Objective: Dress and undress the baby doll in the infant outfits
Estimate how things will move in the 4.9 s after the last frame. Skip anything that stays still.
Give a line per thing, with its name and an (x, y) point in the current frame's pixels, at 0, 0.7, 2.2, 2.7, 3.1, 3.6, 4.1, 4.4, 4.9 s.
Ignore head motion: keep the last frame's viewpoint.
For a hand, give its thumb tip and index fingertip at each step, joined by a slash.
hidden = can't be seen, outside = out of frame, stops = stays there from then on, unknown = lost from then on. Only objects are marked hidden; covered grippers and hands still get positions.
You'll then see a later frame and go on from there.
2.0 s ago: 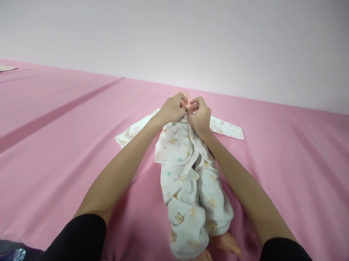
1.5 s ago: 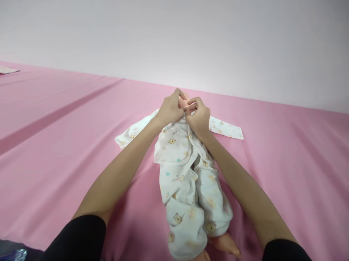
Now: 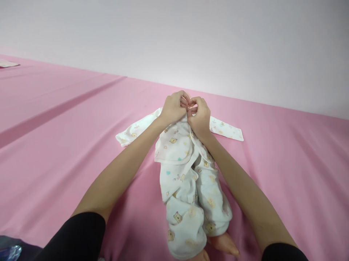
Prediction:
left hand: (183, 110)/(190, 103) (184, 109)/(190, 105) (184, 108)/(187, 110) (187, 111)/(190, 110) (191, 112)/(188, 111) (184, 115)/(186, 113) (184, 117)/(181, 112) (184, 129)/(182, 118) (185, 125)/(186, 126)
right hand: (191, 108)/(188, 104) (191, 108)/(189, 105) (188, 107)/(190, 107) (195, 110)/(192, 104) (193, 111)/(192, 106) (191, 117)/(189, 107) (201, 117)/(199, 110) (196, 123)/(191, 121) (191, 126)/(189, 124)

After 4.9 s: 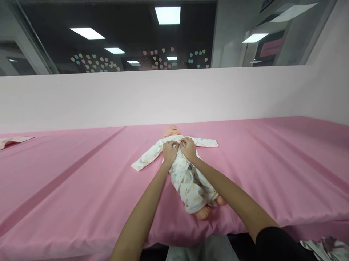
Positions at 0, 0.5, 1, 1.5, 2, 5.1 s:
right hand: (181, 142)/(179, 142) (181, 143)/(180, 144) (182, 143)/(180, 145) (180, 151)/(178, 143) (181, 150)/(179, 143) (187, 151)/(186, 152)

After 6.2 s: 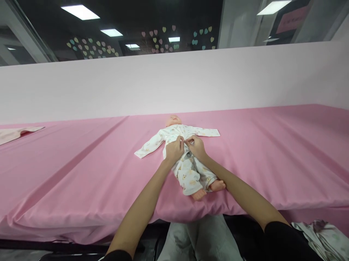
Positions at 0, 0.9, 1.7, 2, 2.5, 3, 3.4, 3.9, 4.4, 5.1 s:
white printed baby pants: (193, 171) (193, 171) (193, 171) (193, 171) (191, 164) (190, 167) (195, 168) (198, 171) (200, 172) (199, 179)
left hand: (183, 140)/(183, 140) (182, 143)/(181, 140) (140, 143)/(131, 140) (175, 138)/(171, 132) (178, 141)/(172, 133) (183, 144)/(182, 145) (197, 166)/(186, 157) (191, 165)/(190, 167) (190, 166)/(185, 157) (208, 197)/(193, 172)
right hand: (186, 140)/(186, 142) (185, 143)/(183, 139) (219, 136)/(218, 132) (194, 136)/(194, 131) (187, 145)/(191, 132) (188, 145)/(191, 132) (191, 144)/(190, 140) (195, 152)/(195, 152) (201, 165)/(200, 153) (211, 196)/(205, 169)

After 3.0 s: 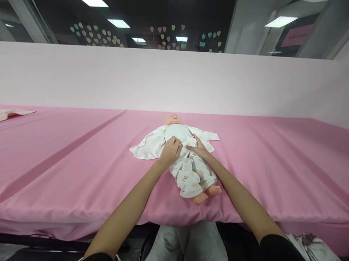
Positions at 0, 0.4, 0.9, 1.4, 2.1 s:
white printed baby pants: (191, 172) (195, 173) (198, 176) (199, 177) (198, 184)
left hand: (183, 146)/(182, 146) (195, 170)/(184, 159) (189, 168)/(188, 170) (188, 169)/(183, 159) (206, 204)/(191, 176)
right hand: (187, 146)/(192, 134) (191, 147)/(190, 142) (194, 155)/(194, 154) (200, 170)/(199, 157) (208, 203)/(204, 174)

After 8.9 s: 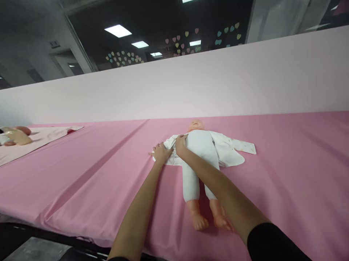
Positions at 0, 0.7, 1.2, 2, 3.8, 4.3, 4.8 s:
baby doll with white cloth body: (200, 150) (200, 150) (200, 150) (204, 152) (176, 146) hidden hidden
white printed baby shirt: (199, 148) (201, 147) (201, 147) (204, 150) (210, 153) (203, 152) (201, 153)
left hand: (171, 149)/(164, 145) (164, 151)/(162, 144) (161, 151)/(159, 147) unknown
right hand: (178, 147)/(178, 141) (170, 144)/(167, 140) (174, 140)/(171, 137) (176, 142)/(179, 136) (234, 148)/(228, 142) (233, 148)/(228, 143) (232, 150)/(230, 142)

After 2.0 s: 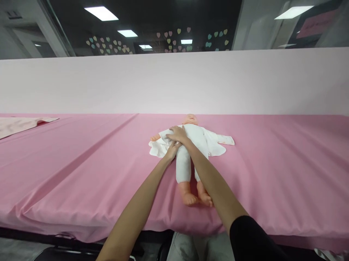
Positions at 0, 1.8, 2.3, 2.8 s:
baby doll with white cloth body: (192, 144) (166, 137) hidden hidden
right hand: (167, 134)/(169, 129) (217, 140)/(212, 136) stops

